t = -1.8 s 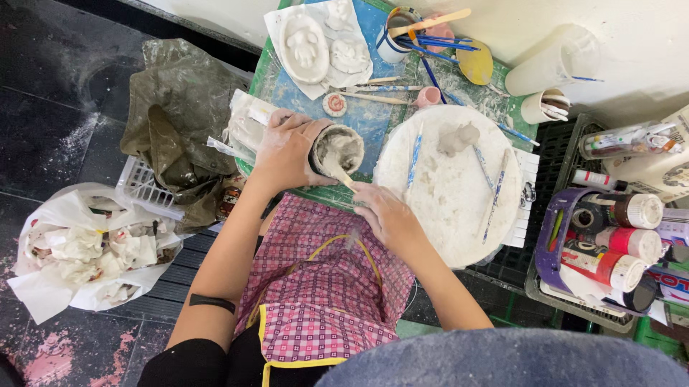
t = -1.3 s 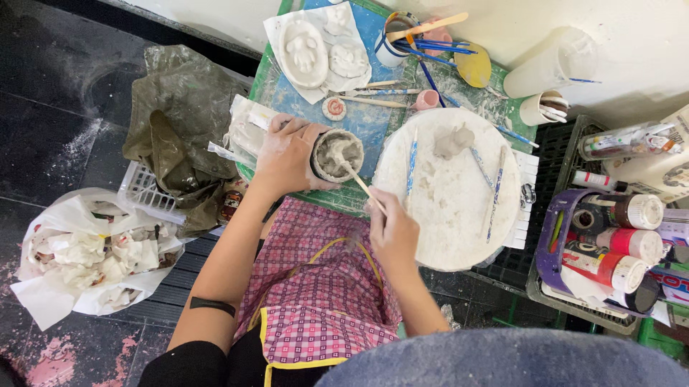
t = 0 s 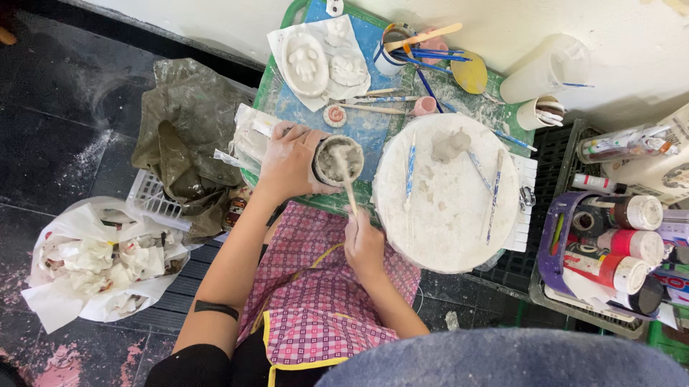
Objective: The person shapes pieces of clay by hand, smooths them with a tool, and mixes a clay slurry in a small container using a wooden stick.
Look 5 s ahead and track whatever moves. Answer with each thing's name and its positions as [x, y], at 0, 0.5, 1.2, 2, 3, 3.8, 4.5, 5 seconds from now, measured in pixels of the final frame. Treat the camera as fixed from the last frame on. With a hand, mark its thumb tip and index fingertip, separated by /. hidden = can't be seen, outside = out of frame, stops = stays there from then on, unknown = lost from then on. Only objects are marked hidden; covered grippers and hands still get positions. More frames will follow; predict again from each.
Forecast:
small blue-and-white pot of clay slurry: [338, 161] [337, 161] [337, 160] [336, 160] [335, 160] [332, 158] [331, 183] [333, 178]
clay-coated flat wooden stick: [349, 189] [348, 184] [341, 189] [368, 222] [401, 223] [410, 182] [408, 182] [390, 176]
left hand: [339, 192]/[325, 137] [336, 193]/[324, 138] [335, 191]/[327, 139] [336, 193]/[328, 140] [334, 196]/[324, 139] [324, 195]/[315, 116] [321, 217]/[345, 154] [312, 199]/[352, 150]
right hand: [352, 219]/[350, 207] [352, 216]/[350, 201] [343, 223]/[343, 199] [380, 240]/[376, 233] [412, 234]/[408, 218] [422, 197]/[426, 197] [418, 194]/[420, 184] [411, 190]/[412, 181]

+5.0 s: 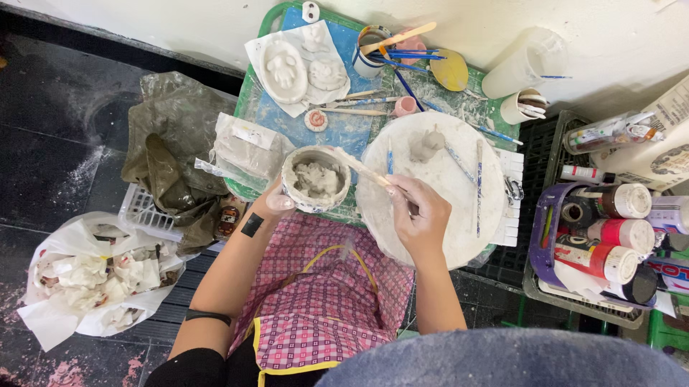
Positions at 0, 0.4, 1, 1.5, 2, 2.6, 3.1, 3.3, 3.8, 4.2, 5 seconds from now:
small blue-and-white pot of clay slurry: [315, 180] [324, 173] [324, 156] [329, 153] [328, 157] [318, 158] [324, 157] [322, 153] [325, 144] [324, 139] [333, 166]
clay-coated flat wooden stick: [371, 174] [379, 183] [372, 188] [358, 183] [382, 175] [375, 181] [380, 172] [379, 175] [380, 175] [370, 182] [379, 170]
left hand: [294, 201]/[333, 151] [310, 201]/[334, 144] [344, 181]/[307, 124] [346, 167]/[306, 143] [352, 183]/[305, 130] [329, 187]/[308, 129] [332, 191]/[315, 131] [330, 191]/[307, 126] [344, 183]/[303, 118] [345, 172]/[295, 117] [344, 205]/[322, 132]
right hand: [393, 187]/[394, 178] [402, 196]/[403, 187] [390, 201]/[392, 192] [375, 201]/[375, 194] [395, 187]/[396, 176] [397, 199]/[396, 190] [390, 190]/[388, 177] [389, 193]/[389, 180] [392, 194]/[390, 181] [381, 199]/[378, 186] [398, 189]/[396, 178]

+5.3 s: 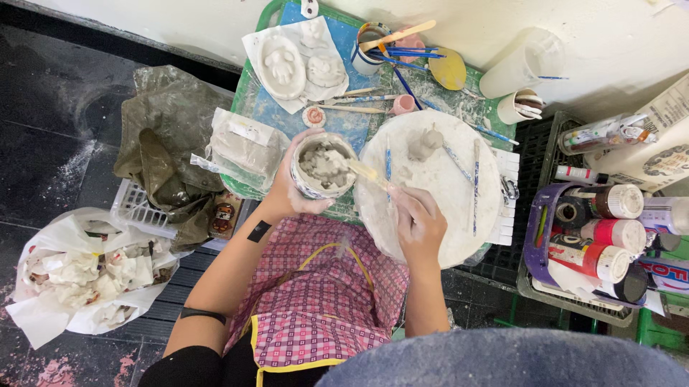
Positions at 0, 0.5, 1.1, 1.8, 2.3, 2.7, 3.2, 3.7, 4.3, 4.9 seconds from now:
small blue-and-white pot of clay slurry: [324, 167] [322, 170] [324, 164] [314, 161] [313, 159] [310, 151] [312, 146] [311, 145] [311, 137] [321, 137]
clay-coated flat wooden stick: [380, 181] [386, 190] [375, 190] [376, 170] [370, 171] [367, 180] [366, 181] [362, 182] stops
left hand: [331, 204]/[321, 131] [320, 204]/[319, 142] [292, 172]/[328, 151] [284, 135]/[338, 143] [279, 132]/[326, 143] [270, 134]/[312, 134] [272, 138]/[314, 133] [269, 147]/[307, 135] [277, 149]/[282, 119] [306, 162]/[286, 137]
right hand: [400, 198]/[394, 189] [419, 215]/[408, 202] [390, 211]/[386, 201] [390, 186]/[387, 171] [387, 189]/[384, 173] [385, 197]/[381, 183] [377, 198]/[374, 185] [373, 197]/[372, 184] [375, 200]/[375, 187] [368, 200]/[369, 188]

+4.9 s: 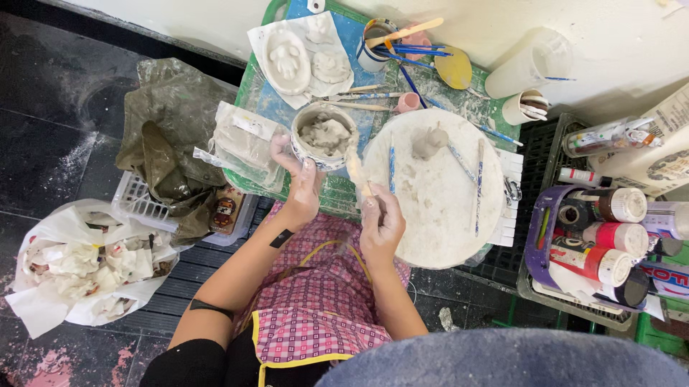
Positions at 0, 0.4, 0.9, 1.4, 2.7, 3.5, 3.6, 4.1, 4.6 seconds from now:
small blue-and-white pot of clay slurry: [324, 135] [325, 146] [328, 161] [327, 161] [324, 166] [328, 179] [326, 182] [326, 172] [330, 167]
clay-coated flat wooden stick: [362, 182] [396, 167] [381, 182] [391, 177] [386, 183] [387, 173] [385, 173] [381, 188] [384, 199]
left hand: [309, 161]/[289, 135] [325, 178]/[288, 139] [351, 192]/[298, 153] [349, 192]/[298, 153] [330, 207]/[296, 136] [310, 214]/[320, 140] [306, 212]/[327, 141] [317, 210]/[315, 135] [350, 203]/[321, 159]
right hand: [371, 200]/[372, 187] [411, 182]/[411, 168] [405, 192]/[399, 180] [407, 194]/[408, 181] [407, 197]/[403, 191] [416, 185]/[412, 173] [416, 187]/[410, 173] [405, 203]/[402, 190] [400, 209]/[395, 193]

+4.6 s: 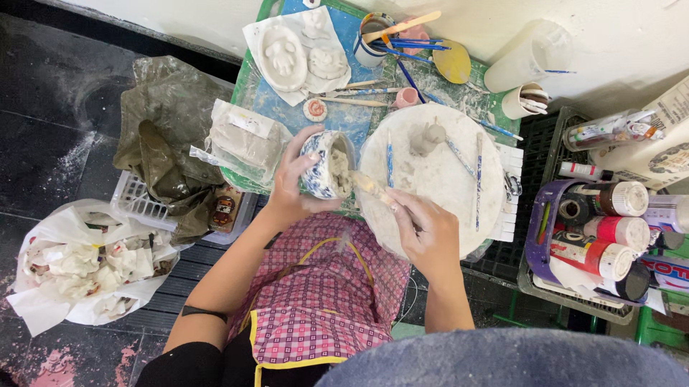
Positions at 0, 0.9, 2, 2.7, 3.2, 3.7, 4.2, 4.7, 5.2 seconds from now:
small blue-and-white pot of clay slurry: [326, 164] [330, 166] [326, 170] [315, 168] [330, 179] [325, 177] [318, 177] [320, 194] [318, 176]
clay-coated flat wooden stick: [381, 196] [370, 183] [362, 176] [380, 186] [377, 180] [365, 181] [404, 176] [370, 178] [364, 200]
left hand: [346, 200]/[316, 156] [345, 192]/[317, 163] [321, 204]/[313, 137] [303, 200]/[309, 131] [306, 198]/[336, 148] [297, 188]/[335, 166] [290, 198]/[326, 140] [280, 181]/[343, 163] [293, 186]/[329, 142]
right hand: [397, 206]/[392, 190] [392, 190]/[388, 185] [390, 193]/[387, 184] [406, 200]/[399, 191] [390, 190]/[386, 177] [396, 196]/[387, 187] [422, 192]/[423, 180] [400, 186]/[396, 174] [393, 209]/[389, 198]

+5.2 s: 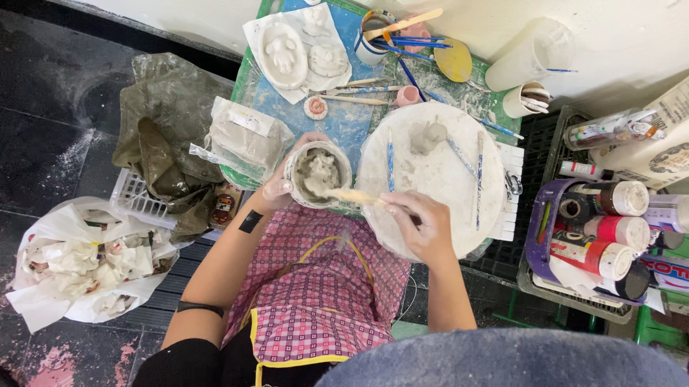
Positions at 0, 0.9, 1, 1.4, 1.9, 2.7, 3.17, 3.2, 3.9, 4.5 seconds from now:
small blue-and-white pot of clay slurry: [318, 174] [317, 179] [307, 173] [314, 178] [307, 171] [310, 169] [324, 174] [324, 175] [308, 153] [322, 138]
clay-coated flat wooden stick: [364, 199] [366, 184] [378, 184] [383, 187] [388, 187] [395, 192] [412, 181] [413, 184] [429, 195] [433, 195]
left hand: [292, 184]/[328, 141] [286, 182]/[334, 146] [273, 174]/[324, 141] [285, 186]/[328, 144] [279, 184]/[317, 136] [284, 180]/[320, 137] [320, 213]/[315, 140] [318, 214]/[316, 141] [326, 183]/[298, 122] [342, 158]/[303, 114]
right hand: [392, 207]/[388, 197] [396, 195]/[392, 187] [406, 195]/[401, 188] [408, 199]/[405, 186] [412, 204]/[413, 194] [419, 206]/[416, 201] [427, 201]/[429, 189] [426, 202]/[429, 189] [438, 209]/[442, 199] [443, 222]/[445, 206]

